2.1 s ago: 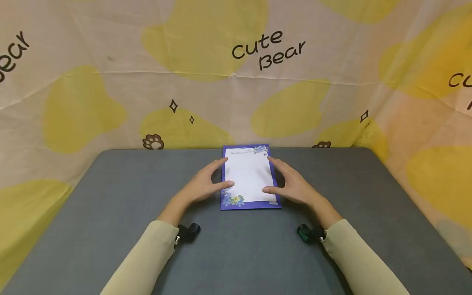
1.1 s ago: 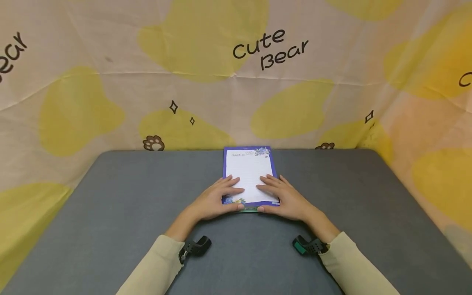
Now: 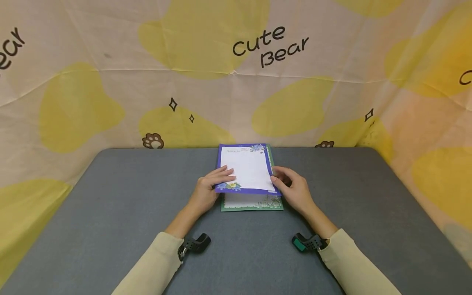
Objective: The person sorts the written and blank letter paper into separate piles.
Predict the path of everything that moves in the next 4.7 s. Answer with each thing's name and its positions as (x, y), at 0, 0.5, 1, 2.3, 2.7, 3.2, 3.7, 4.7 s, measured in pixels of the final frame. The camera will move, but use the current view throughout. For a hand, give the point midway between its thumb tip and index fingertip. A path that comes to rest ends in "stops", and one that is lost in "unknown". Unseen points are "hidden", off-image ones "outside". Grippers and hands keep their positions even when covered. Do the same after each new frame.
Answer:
purple-bordered floral letter paper: (247, 168) (242, 168) (246, 169) (249, 174) (251, 177) (253, 173) (268, 170) (304, 169)
left hand: (226, 180) (226, 176) (228, 179) (224, 170) (227, 174) (228, 173) (244, 169) (281, 169)
right hand: (270, 174) (266, 176) (267, 176) (269, 179) (270, 175) (273, 174) (287, 168) (325, 165)

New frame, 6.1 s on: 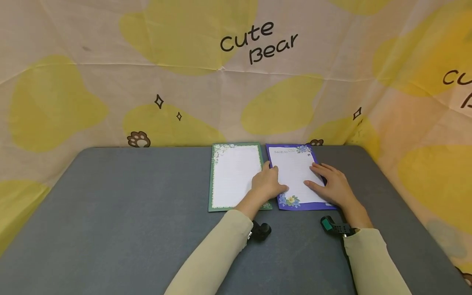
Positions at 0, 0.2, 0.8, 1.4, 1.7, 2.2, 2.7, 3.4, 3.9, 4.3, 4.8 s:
left hand: (280, 178) (279, 177) (272, 173) (231, 168) (219, 167) (221, 175) (220, 175) (220, 175) (221, 175) (222, 176) (221, 172)
right hand: (306, 174) (306, 174) (306, 175) (306, 174) (306, 175) (306, 174) (306, 175) (291, 162) (269, 169) (264, 173) (258, 167)

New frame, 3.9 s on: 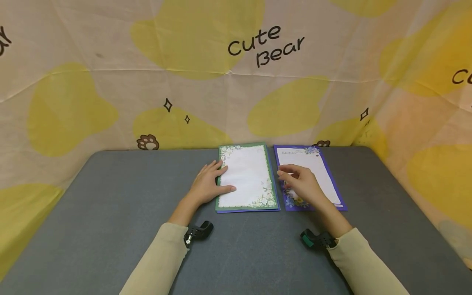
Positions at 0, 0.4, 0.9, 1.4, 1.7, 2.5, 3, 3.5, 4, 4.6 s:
green-bordered floral letter paper: (246, 176) (246, 177) (243, 172) (242, 165) (241, 170) (240, 174) (240, 175) (240, 174) (238, 174) (232, 170)
left hand: (228, 177) (229, 178) (229, 174) (220, 167) (217, 167) (218, 168) (219, 168) (217, 167) (216, 169) (208, 163)
right hand: (276, 170) (271, 175) (265, 168) (263, 168) (262, 170) (260, 170) (261, 172) (261, 172) (260, 172) (255, 167)

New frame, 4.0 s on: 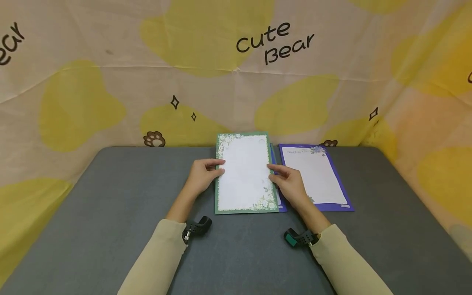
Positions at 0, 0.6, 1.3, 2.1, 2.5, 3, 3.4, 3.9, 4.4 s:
green-bordered floral letter paper: (245, 172) (238, 168) (205, 160) (185, 159) (185, 166) (187, 173) (188, 175) stops
left hand: (222, 167) (214, 160) (182, 153) (163, 154) (163, 160) (167, 166) (169, 169) stops
right hand: (266, 171) (261, 165) (233, 156) (214, 156) (212, 163) (212, 170) stops

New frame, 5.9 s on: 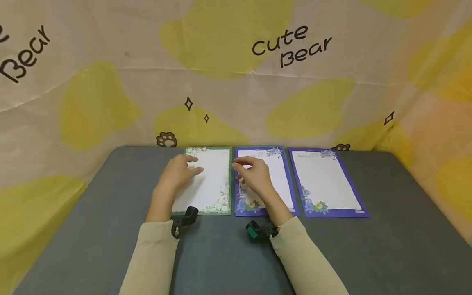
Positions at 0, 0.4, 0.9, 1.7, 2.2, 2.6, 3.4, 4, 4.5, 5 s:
left hand: (197, 165) (220, 165) (238, 170) (247, 176) (247, 181) (247, 182) (249, 182) (248, 179) (253, 177) (250, 170)
right hand: (231, 163) (245, 165) (267, 170) (273, 177) (271, 182) (271, 182) (272, 180) (281, 168) (285, 162) (287, 160)

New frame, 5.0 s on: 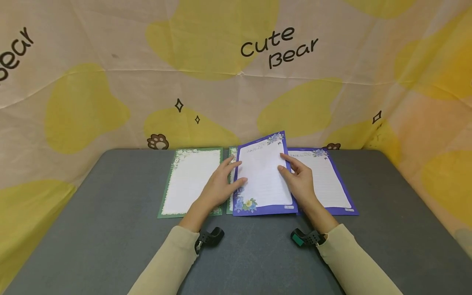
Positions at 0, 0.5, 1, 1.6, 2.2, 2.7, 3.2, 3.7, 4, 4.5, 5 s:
purple-bordered floral letter paper: (263, 175) (263, 168) (263, 169) (281, 166) (307, 163) (328, 164) (326, 168) (320, 175) (317, 177) (315, 179) (315, 180)
left hand: (241, 170) (235, 160) (237, 163) (255, 161) (283, 158) (303, 159) (300, 166) (296, 172) (295, 176) stops
right hand: (277, 160) (280, 154) (279, 157) (297, 157) (323, 151) (344, 150) (344, 156) (338, 163) (336, 167) (331, 170) (332, 171)

